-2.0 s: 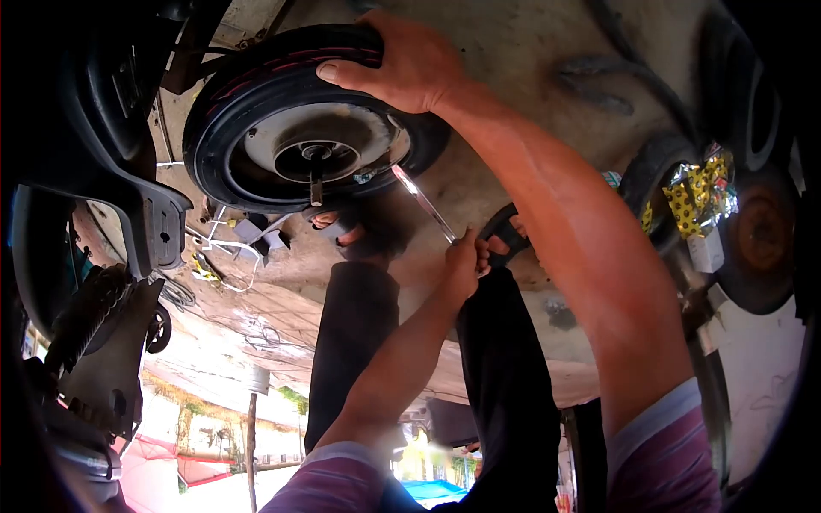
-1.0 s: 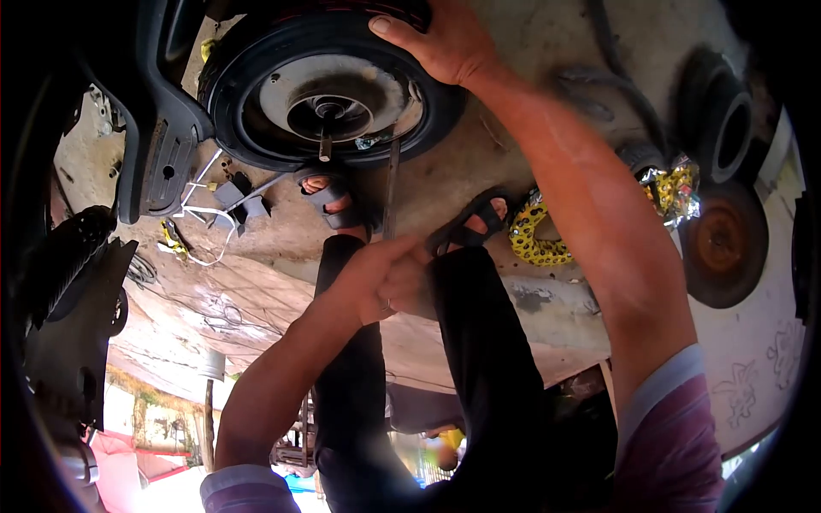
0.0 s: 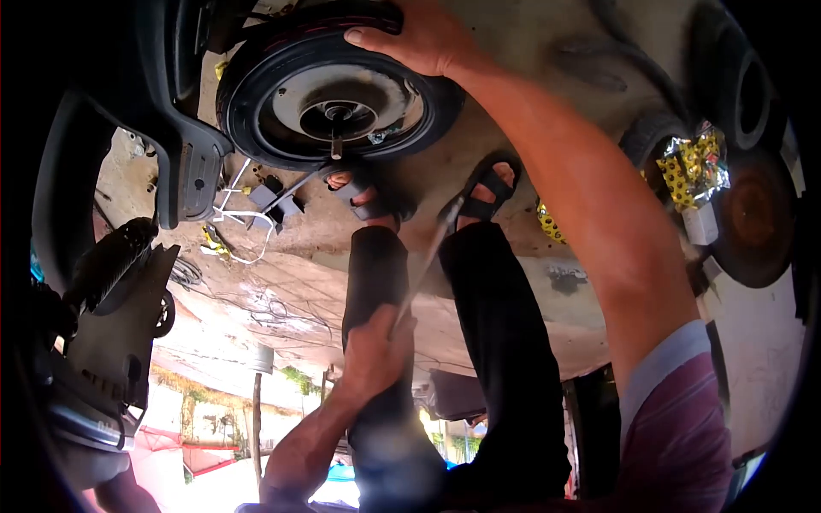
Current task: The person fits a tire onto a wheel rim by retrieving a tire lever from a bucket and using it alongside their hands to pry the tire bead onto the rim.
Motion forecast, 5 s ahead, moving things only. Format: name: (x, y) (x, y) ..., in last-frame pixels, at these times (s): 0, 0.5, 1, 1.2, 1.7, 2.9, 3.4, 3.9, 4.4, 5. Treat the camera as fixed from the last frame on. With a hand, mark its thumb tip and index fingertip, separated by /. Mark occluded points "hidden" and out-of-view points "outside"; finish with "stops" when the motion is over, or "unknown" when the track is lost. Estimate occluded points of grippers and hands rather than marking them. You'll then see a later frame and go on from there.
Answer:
scooter wheel with black tire: (340, 92) (337, 94) (347, 96) (356, 98) (345, 94) (349, 83) (356, 79) (351, 75) (355, 79) (357, 71)
metal tire lever: (421, 276) (283, 126) (275, 142) (300, 160) (326, 206) (361, 107) (364, 102) (370, 106) (378, 130) (357, 117)
left hand: (407, 321)/(396, 319) (262, 156)/(258, 152) (287, 165)/(283, 162) (318, 178)/(319, 180) (314, 245)/(313, 233) (335, 117)/(330, 118) (331, 112)/(337, 110) (349, 119)/(347, 116) (361, 152)/(355, 144) (325, 129)/(324, 131)
right hand: (348, 34)/(384, 12) (418, 119)/(430, 79) (432, 93)/(441, 60) (415, 60)/(418, 25) (399, 61)/(427, 14) (401, 63)/(427, 13) (403, 62)/(424, 15) (407, 60)/(425, 14) stops

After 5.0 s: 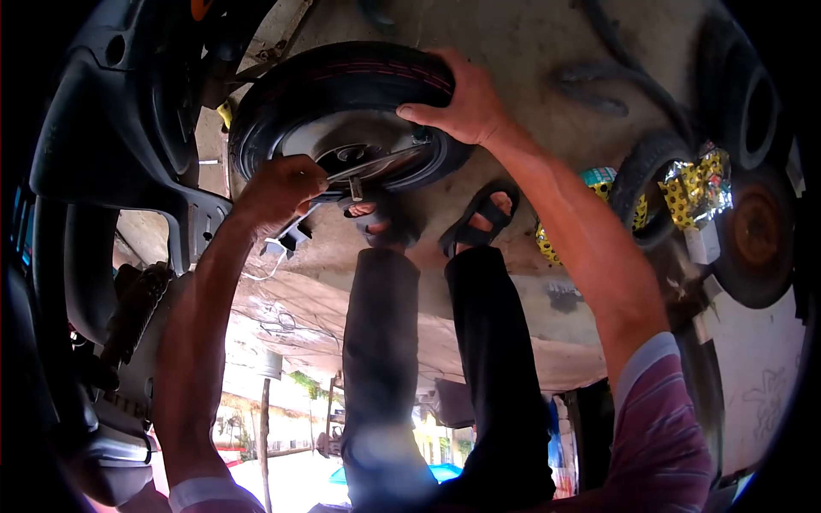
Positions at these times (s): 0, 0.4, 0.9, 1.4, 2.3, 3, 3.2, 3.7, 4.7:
scooter wheel with black tire: (350, 126) (360, 133) (370, 145) (350, 140) (343, 149) (347, 142) (347, 142) (345, 142) (345, 136)
metal tire lever: (353, 171) (426, 226) (459, 212) (456, 195) (422, 199) (353, 219) (345, 215) (334, 201) (381, 224)
left hand: (323, 185)/(323, 185) (434, 262)/(431, 259) (485, 243)/(490, 252) (482, 212)/(494, 227) (441, 241)/(438, 233) (331, 256)/(324, 248) (320, 246)/(313, 239) (300, 218)/(304, 205) (380, 267)/(372, 259)
right hand: (401, 115)/(419, 59) (411, 118)/(431, 64) (422, 128)/(434, 75) (381, 113)/(397, 65) (381, 115)/(401, 65) (382, 119)/(406, 64) (382, 121)/(405, 65) (382, 114)/(402, 66) (387, 113)/(404, 65)

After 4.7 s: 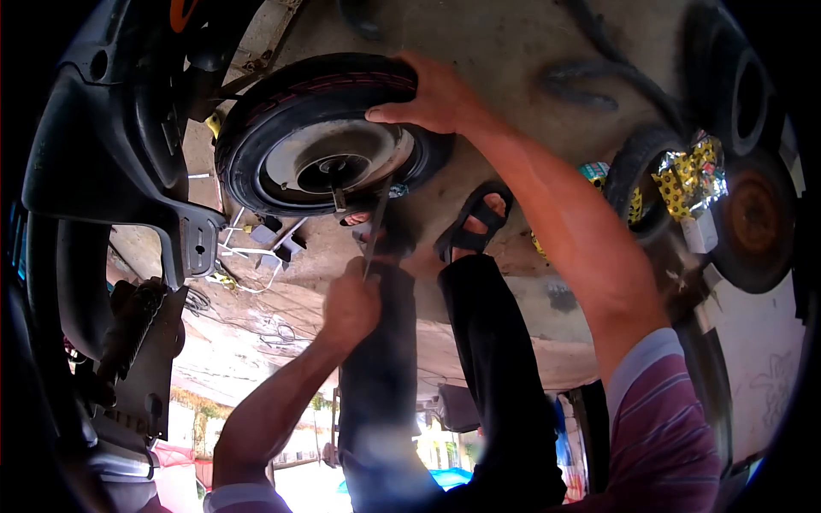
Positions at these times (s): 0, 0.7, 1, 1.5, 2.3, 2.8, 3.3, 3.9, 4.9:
scooter wheel with black tire: (333, 144) (331, 147) (328, 151) (327, 154) (321, 162) (319, 168) (324, 158) stops
metal tire lever: (375, 231) (400, 217) (403, 261) (368, 234) (351, 202) (385, 208) (480, 146) (461, 145) (449, 151)
left hand: (376, 275)/(366, 267) (411, 246)/(406, 238) (406, 279)/(404, 279) (394, 259)/(394, 248) (344, 233)/(346, 231) (399, 239)/(392, 236) (520, 136)/(533, 145) (523, 173)/(517, 178) (494, 193)/(494, 193)
right hand: (375, 118)/(390, 70) (372, 119)/(385, 63) (372, 116)/(388, 64) (402, 117)/(425, 60) (372, 115)/(382, 54) (363, 127)/(368, 61) (370, 113)/(398, 51) (364, 110)/(393, 42) (375, 107)/(400, 44)

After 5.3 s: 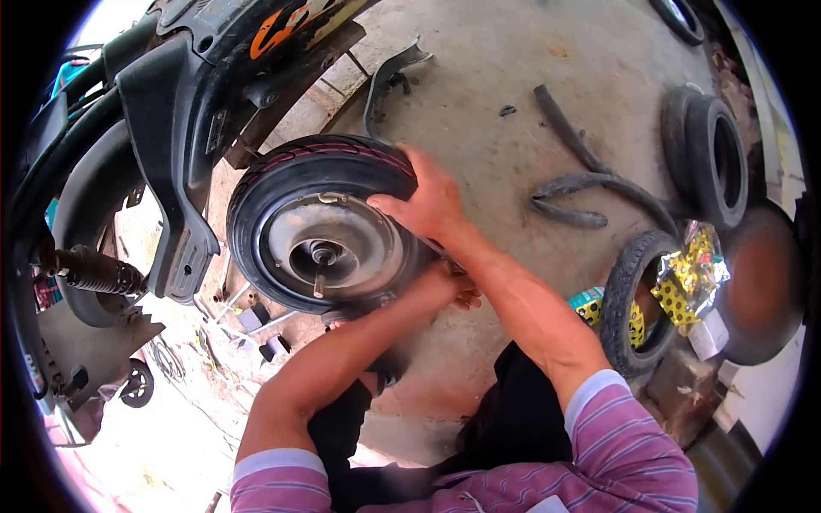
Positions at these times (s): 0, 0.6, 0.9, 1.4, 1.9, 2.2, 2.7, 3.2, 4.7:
metal tire lever: (443, 253) (437, 280) (442, 255) (431, 248) (433, 253) (438, 278) (436, 272) (432, 269) (287, 292)
left hand: (478, 279)/(478, 283) (475, 308)/(469, 311) (485, 271)/(482, 274) (470, 266)/(461, 267) (476, 274)/(466, 273) (480, 305)/(470, 310) (479, 298)/(465, 301) (473, 294)/(465, 296) (280, 343)/(281, 361)

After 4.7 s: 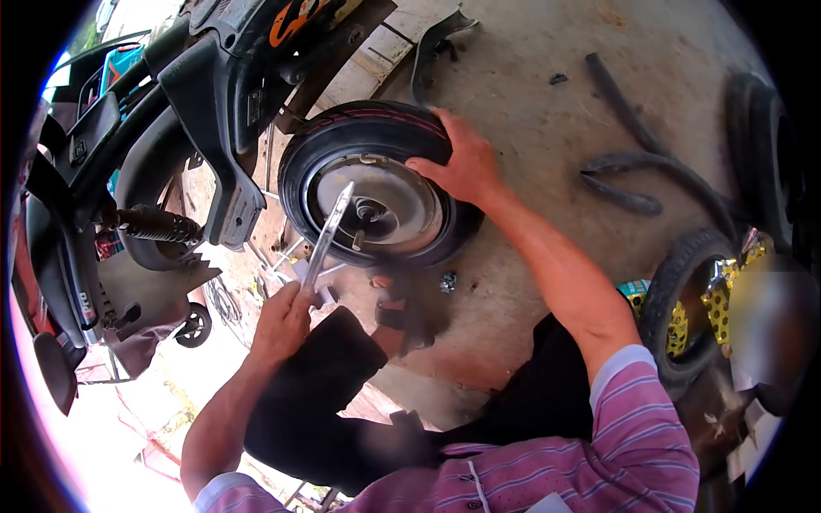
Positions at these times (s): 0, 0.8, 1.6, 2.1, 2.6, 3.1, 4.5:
scooter wheel with black tire: (378, 192) (362, 191) stops
metal tire lever: (323, 244) (344, 224) (345, 221) (350, 223) (341, 225) (285, 241) (345, 186)
left hand: (311, 288)/(311, 305) (350, 252)/(349, 264) (347, 247)/(357, 264) (352, 254)/(360, 264) (347, 248)/(353, 258) (279, 307)/(287, 274) (338, 138)/(325, 118)

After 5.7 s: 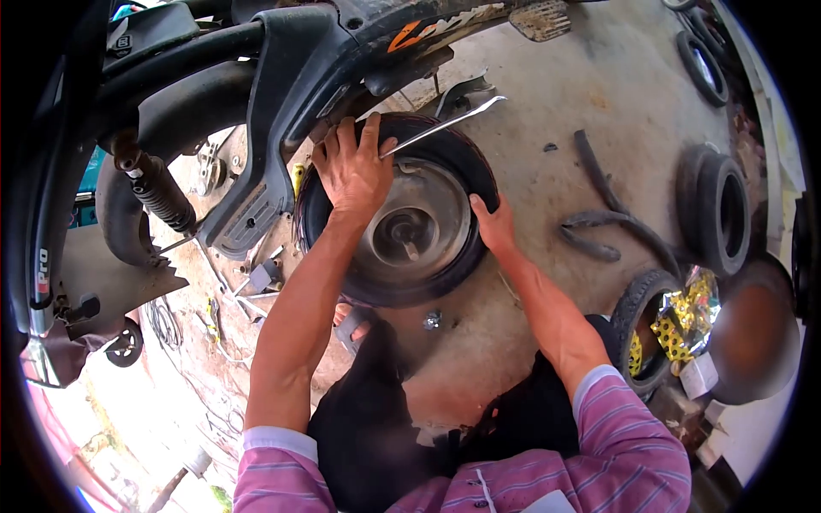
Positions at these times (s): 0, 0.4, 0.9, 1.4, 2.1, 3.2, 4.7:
scooter wheel with black tire: (399, 214) (399, 215) (386, 229) (413, 214) (422, 216) (419, 201) (433, 174)
metal tire lever: (430, 131) (419, 136) (325, 211) (301, 278) (294, 269) (296, 267) (327, 271)
left hand: (391, 144)/(374, 116) (383, 147)/(366, 120) (327, 202)/(292, 185) (341, 240)/(322, 231) (337, 236)/(321, 226) (253, 258)/(284, 249) (312, 284)/(302, 294)
right hand: (471, 196)/(482, 194) (469, 195)/(483, 190) (440, 181)/(465, 158) (409, 159)/(431, 104) (425, 153)/(462, 114) (425, 152)/(460, 115) (434, 143)/(463, 115)

